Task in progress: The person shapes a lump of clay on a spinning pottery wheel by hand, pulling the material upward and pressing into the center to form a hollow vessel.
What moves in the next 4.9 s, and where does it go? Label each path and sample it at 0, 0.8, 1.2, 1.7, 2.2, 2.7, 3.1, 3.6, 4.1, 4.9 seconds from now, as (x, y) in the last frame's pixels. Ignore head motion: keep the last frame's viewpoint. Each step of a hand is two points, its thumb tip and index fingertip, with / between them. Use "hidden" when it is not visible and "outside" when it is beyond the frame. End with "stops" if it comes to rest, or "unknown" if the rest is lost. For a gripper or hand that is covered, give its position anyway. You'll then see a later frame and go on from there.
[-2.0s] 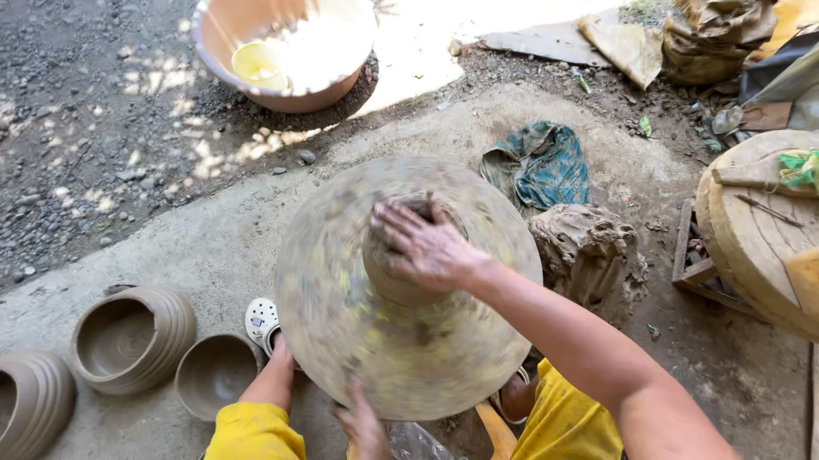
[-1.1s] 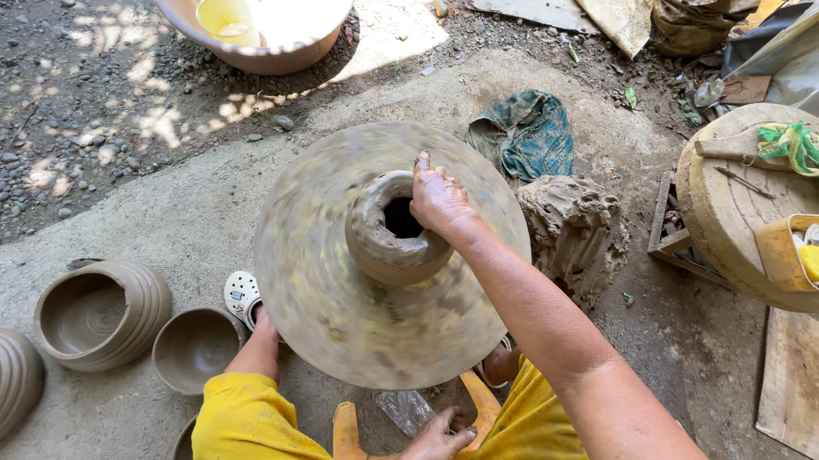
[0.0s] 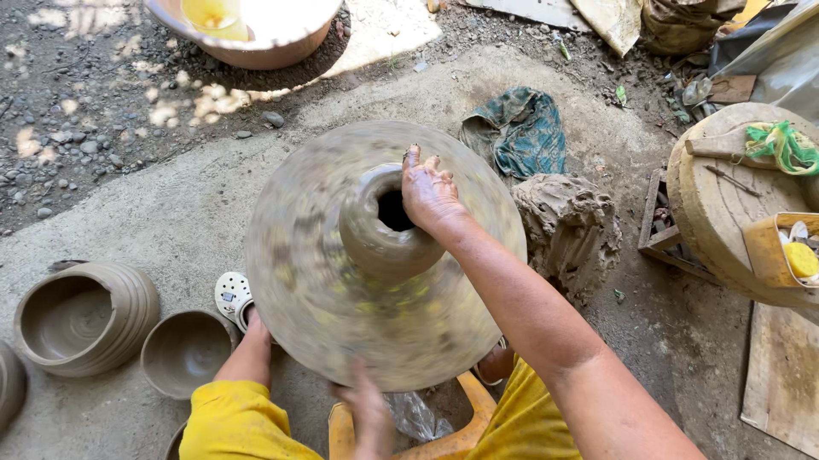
left hand: (322, 305)/(289, 319) (299, 262)/(272, 272) (411, 352)/(391, 350) (464, 400)/(447, 390) (471, 417)/(459, 407) (281, 262)/(237, 258) (378, 359)/(344, 366) (322, 325)/(291, 319) (298, 318)/(275, 340) (360, 336)/(339, 335)
right hand: (412, 189)/(420, 148) (418, 183)/(417, 139) (415, 181)/(414, 132) (414, 179)/(410, 130) (416, 176)/(411, 130) (419, 174)/(411, 129) (415, 172)/(406, 129) (414, 175)/(406, 132) (419, 173)/(407, 133) (411, 173)/(397, 134)

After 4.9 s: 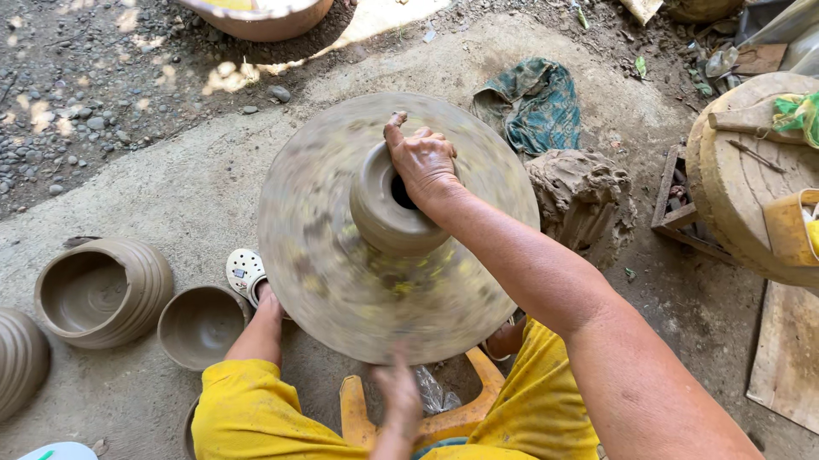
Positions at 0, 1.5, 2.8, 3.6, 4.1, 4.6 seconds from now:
left hand: (368, 318)/(347, 317) (333, 297)/(311, 299) (454, 380)/(439, 365) (334, 274)/(314, 268) (288, 292)/(258, 296) (289, 278)/(256, 281)
right hand: (419, 154)/(404, 114) (412, 148)/(393, 112) (404, 153)/(380, 115) (428, 162)/(418, 119) (432, 172)/(432, 121) (432, 170)/(428, 116)

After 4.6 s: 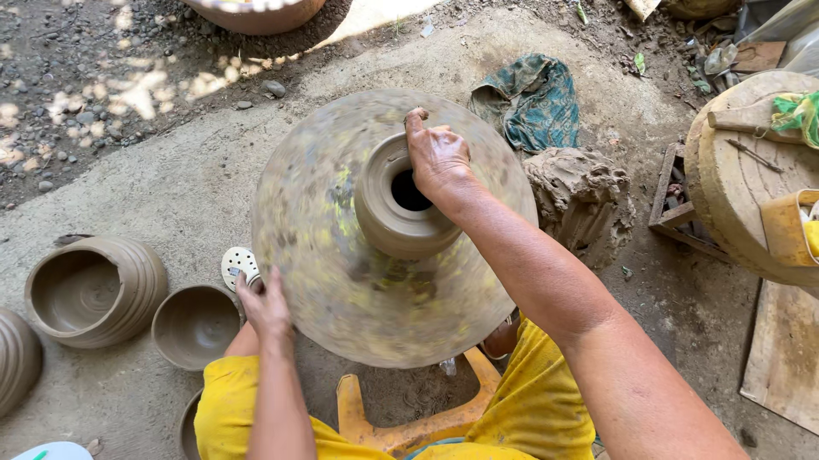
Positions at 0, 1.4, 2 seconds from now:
round pottery wheel: (394, 229) (391, 223) (311, 222)
wet hollow clay vessel: (409, 198) (403, 193) (313, 186)
left hand: (284, 274)/(250, 276) (464, 376)/(455, 363) (406, 382)/(397, 365)
right hand: (429, 164)/(424, 109) (425, 178)/(448, 122) (555, 103)/(517, 113)

